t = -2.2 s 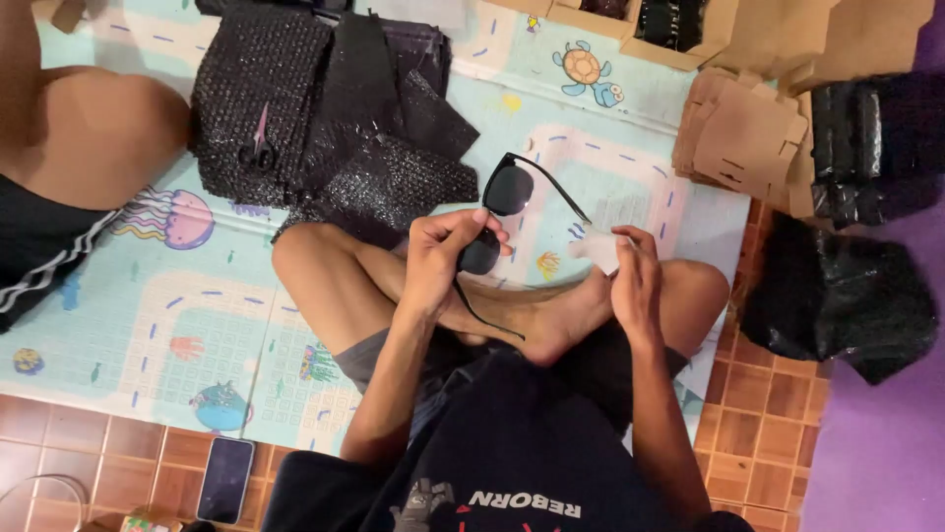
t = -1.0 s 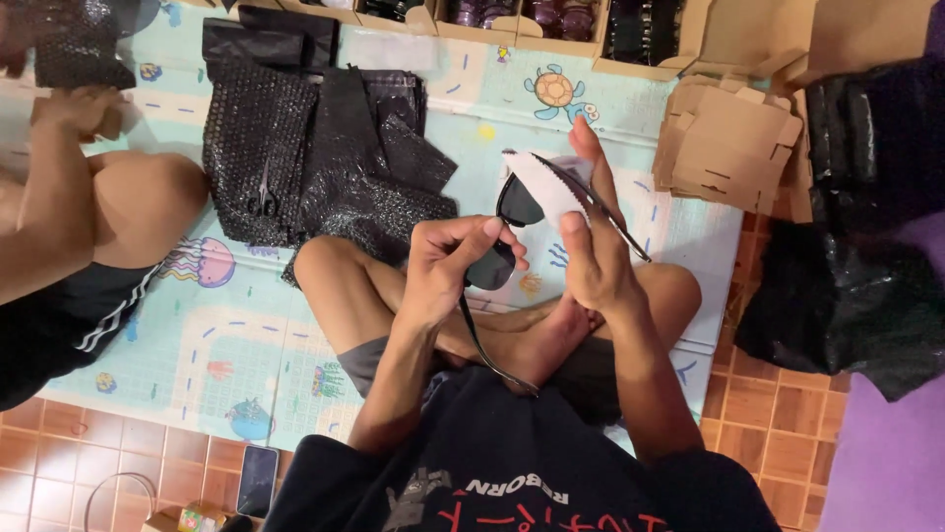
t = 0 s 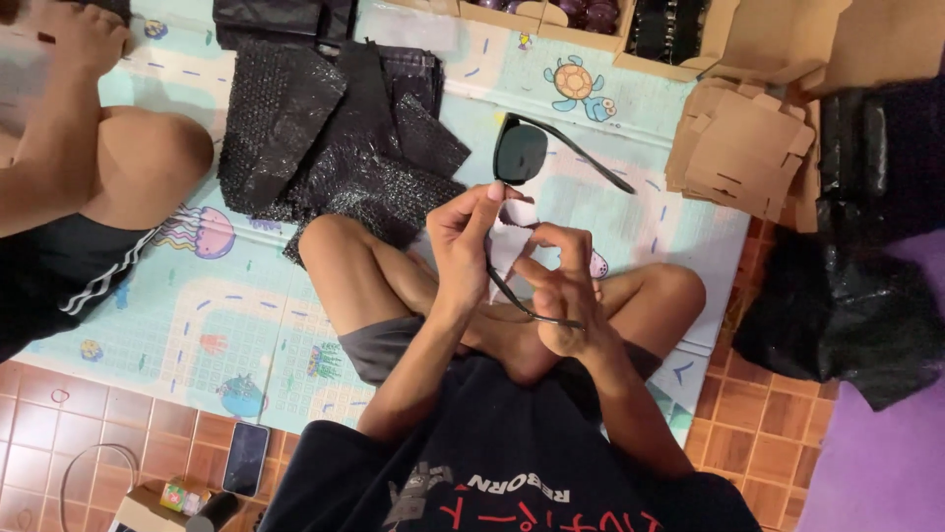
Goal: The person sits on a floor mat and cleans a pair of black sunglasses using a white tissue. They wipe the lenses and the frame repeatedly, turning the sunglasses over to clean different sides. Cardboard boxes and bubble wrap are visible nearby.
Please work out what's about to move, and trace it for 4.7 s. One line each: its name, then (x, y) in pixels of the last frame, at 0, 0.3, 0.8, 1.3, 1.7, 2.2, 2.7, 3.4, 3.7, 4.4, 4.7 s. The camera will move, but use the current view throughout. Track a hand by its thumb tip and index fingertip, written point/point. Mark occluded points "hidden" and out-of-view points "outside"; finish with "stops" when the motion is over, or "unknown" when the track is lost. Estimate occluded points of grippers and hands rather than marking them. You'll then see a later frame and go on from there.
black sunglasses: (511, 186) (512, 202) (520, 218) (507, 220) (492, 226) (472, 213) (486, 198) (514, 182) (507, 191) (515, 206) (520, 202)
white tissue: (509, 248) (525, 231) (530, 242) (523, 243) (503, 243) (465, 209) (439, 187) (448, 206) (443, 185) (465, 198) (460, 208)
left hand: (497, 186)/(518, 197) (506, 201)/(521, 205) (485, 207)/(519, 200) (509, 252)/(524, 235) (505, 244)/(506, 244) (463, 225)/(469, 226) (446, 206)/(465, 208) (404, 206)/(433, 200) (441, 224)/(446, 186) (511, 258)/(461, 196) (504, 260)/(448, 197)
right hand: (534, 298)/(509, 276) (524, 238)/(524, 232) (514, 247)/(554, 236) (515, 250)/(519, 235) (525, 280)/(524, 246) (552, 223)/(545, 210) (547, 215)/(550, 209) (570, 200)/(575, 194) (560, 206)/(562, 195) (575, 208)/(573, 203) (579, 205)/(579, 203)

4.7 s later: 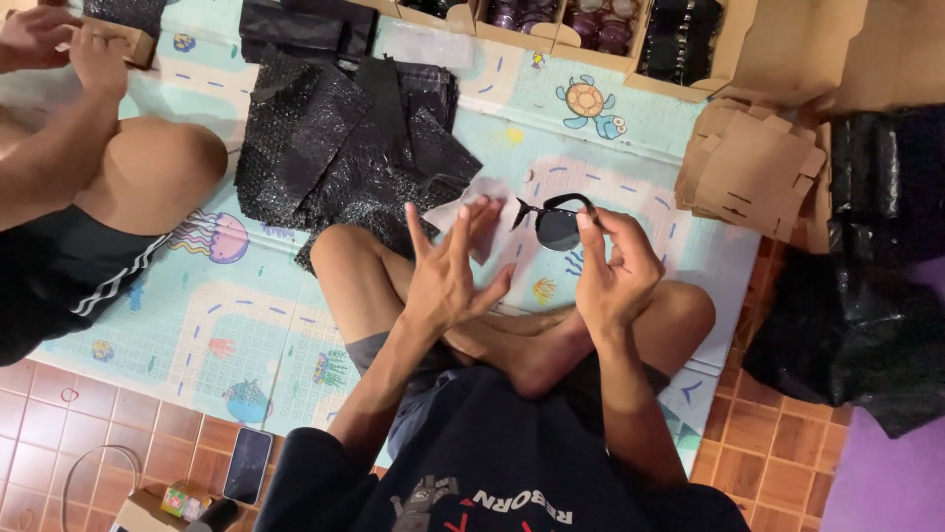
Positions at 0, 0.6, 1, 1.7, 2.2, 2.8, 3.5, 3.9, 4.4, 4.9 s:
black sunglasses: (532, 211) (530, 210) (533, 206) (536, 203) (656, 178) (667, 270) (571, 226) (509, 216) (530, 236) (526, 235)
white tissue: (472, 216) (482, 195) (488, 203) (502, 203) (604, 266) (616, 270) (515, 247) (461, 253) (461, 265) (501, 219)
left hand: (514, 269)/(462, 205) (537, 286)/(490, 211) (528, 274)/(461, 181) (505, 262)/(466, 195) (511, 296)/(520, 275) (596, 273)/(594, 264) (499, 251)/(503, 249) (474, 260)/(473, 253) (477, 261)/(479, 259) (512, 239)/(515, 220)
right hand: (590, 216)/(589, 214) (588, 211)/(587, 213) (593, 211)/(594, 206) (605, 210)/(603, 211) (711, 197)/(714, 195) (706, 283)/(709, 283) (604, 237)/(608, 236) (540, 228)/(543, 226) (561, 242)/(566, 240) (561, 238)/(565, 237)

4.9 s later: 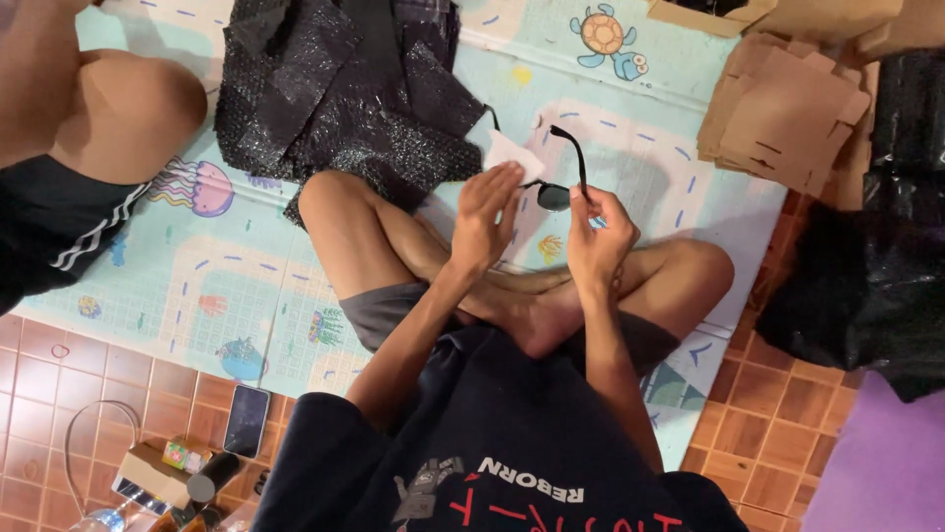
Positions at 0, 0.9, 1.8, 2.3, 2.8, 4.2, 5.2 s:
black sunglasses: (536, 185) (538, 185) (501, 198) (509, 200) (518, 193) (504, 214) (528, 174)
white tissue: (511, 157) (506, 171) (465, 176) (494, 168) (491, 194) (493, 204) (505, 184)
left hand: (520, 188)/(524, 166) (514, 211)/(488, 150) (491, 190)/(468, 198) (496, 195)/(492, 177) (502, 192)/(486, 180) (505, 208)/(492, 201) (493, 196)/(469, 202)
right hand: (575, 189)/(579, 187) (587, 184)/(590, 180) (535, 210)/(540, 206) (534, 210)/(538, 206) (547, 207)/(551, 204) (522, 213)/(528, 211) (558, 199)/(563, 204)

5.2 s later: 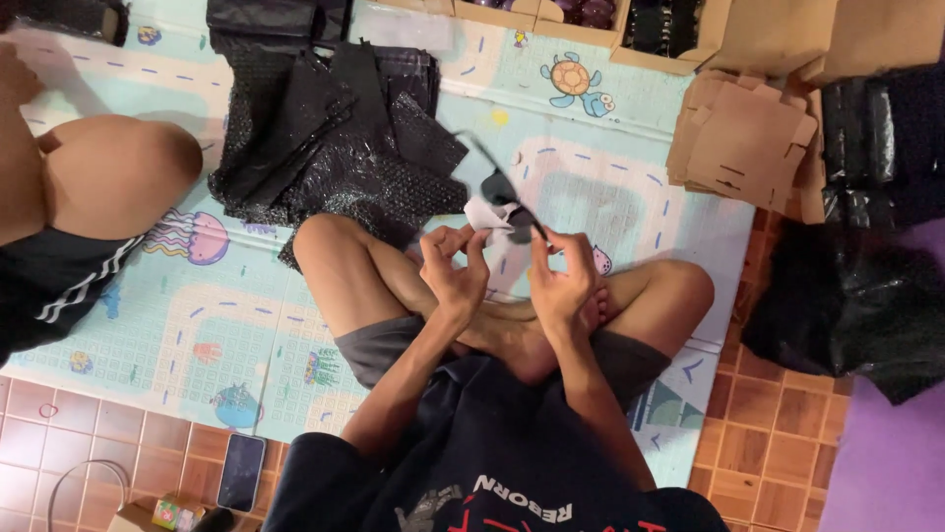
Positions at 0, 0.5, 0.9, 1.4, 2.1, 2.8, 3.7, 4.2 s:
black sunglasses: (511, 205) (508, 206) (517, 214) (513, 212) (522, 213) (518, 215) (525, 226) (522, 221)
white tissue: (489, 214) (482, 208) (498, 192) (497, 189) (496, 201) (497, 198) (499, 226) (486, 200)
left hand: (480, 227)/(458, 234) (476, 217)/(459, 200) (495, 231)/(499, 188) (513, 244)/(505, 198) (513, 251)/(508, 216) (511, 238)/(512, 203) (512, 245)/(499, 237) (488, 231)/(482, 207)
right hand: (541, 227)/(546, 231) (551, 221)/(555, 223) (561, 226)/(561, 226) (562, 220)/(563, 222) (578, 216)/(578, 215) (566, 219)/(566, 220) (574, 216)/(574, 218) (575, 220)/(574, 223)

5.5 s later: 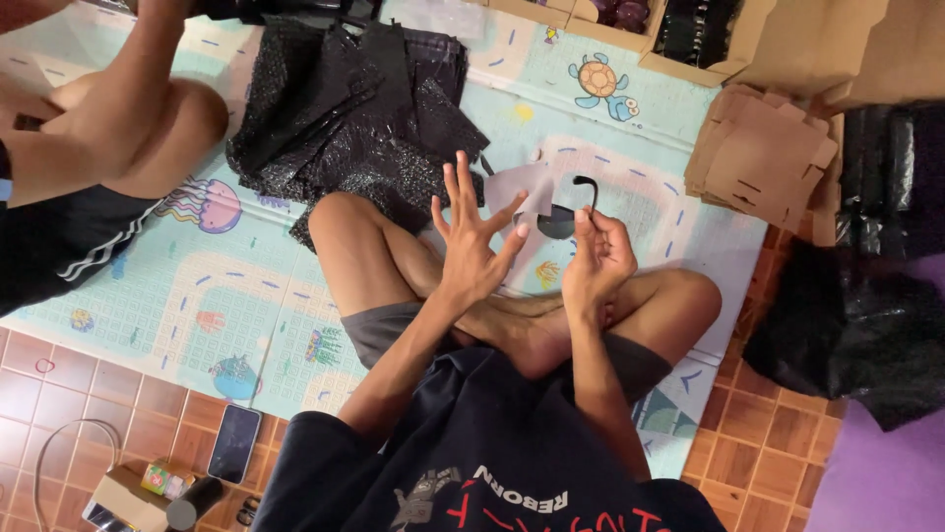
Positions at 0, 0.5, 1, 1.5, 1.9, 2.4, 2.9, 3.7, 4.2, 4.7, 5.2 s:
black sunglasses: (533, 216) (543, 217) (547, 214) (541, 214) (538, 216) (550, 219) (552, 212) (548, 211) (548, 214) (532, 225) (537, 221)
white tissue: (518, 191) (521, 197) (517, 202) (518, 193) (520, 195) (526, 208) (525, 217) (505, 207) (518, 216) (503, 213) (510, 221)
left hand: (529, 228)/(532, 197) (517, 219)/(525, 196) (528, 239)/(515, 205) (530, 233)/(529, 199) (532, 238)/(530, 199) (524, 234)/(538, 207) (528, 242)/(537, 208) (526, 238)/(520, 194) (544, 261)/(535, 215) (522, 237)/(512, 210) (521, 265)/(508, 236)
right hand: (583, 214)/(587, 212) (588, 213)/(591, 210) (601, 213)/(603, 212) (589, 217)/(589, 218) (584, 214)/(584, 217) (600, 216)/(599, 215) (603, 213)/(604, 214) (604, 217)/(602, 216) (601, 215)/(602, 215) (575, 233)/(576, 232) (582, 239)/(581, 241)

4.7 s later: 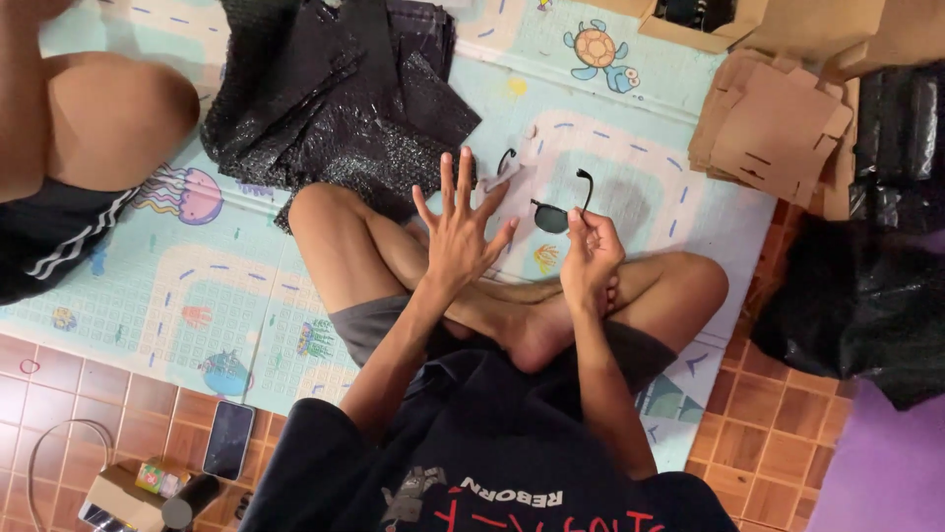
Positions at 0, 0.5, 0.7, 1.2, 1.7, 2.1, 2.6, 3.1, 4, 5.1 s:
black sunglasses: (530, 205) (535, 201) (542, 210) (528, 205) (535, 216) (526, 216) (525, 214) (523, 216) (507, 216) (500, 203)
white tissue: (498, 194) (506, 203) (500, 238) (491, 213) (502, 210) (501, 193) (499, 192) (497, 191) (468, 201) (489, 209)
left hand: (519, 219)/(507, 190) (519, 249)/(504, 218) (500, 242)/(500, 235) (483, 220)/(475, 213) (483, 204)/(489, 205) (469, 185)/(499, 188) (452, 186)/(492, 190) (460, 187)/(484, 199) (474, 197)/(475, 194) (492, 205)/(491, 202)
right hand: (576, 213)/(578, 213) (584, 219)/(582, 221) (590, 235)/(590, 249) (569, 212)/(559, 219) (542, 227)/(545, 222) (543, 235)/(544, 227) (538, 228)/(540, 233) (542, 235)/(543, 229) (528, 235)/(529, 237) (517, 231)/(517, 232)

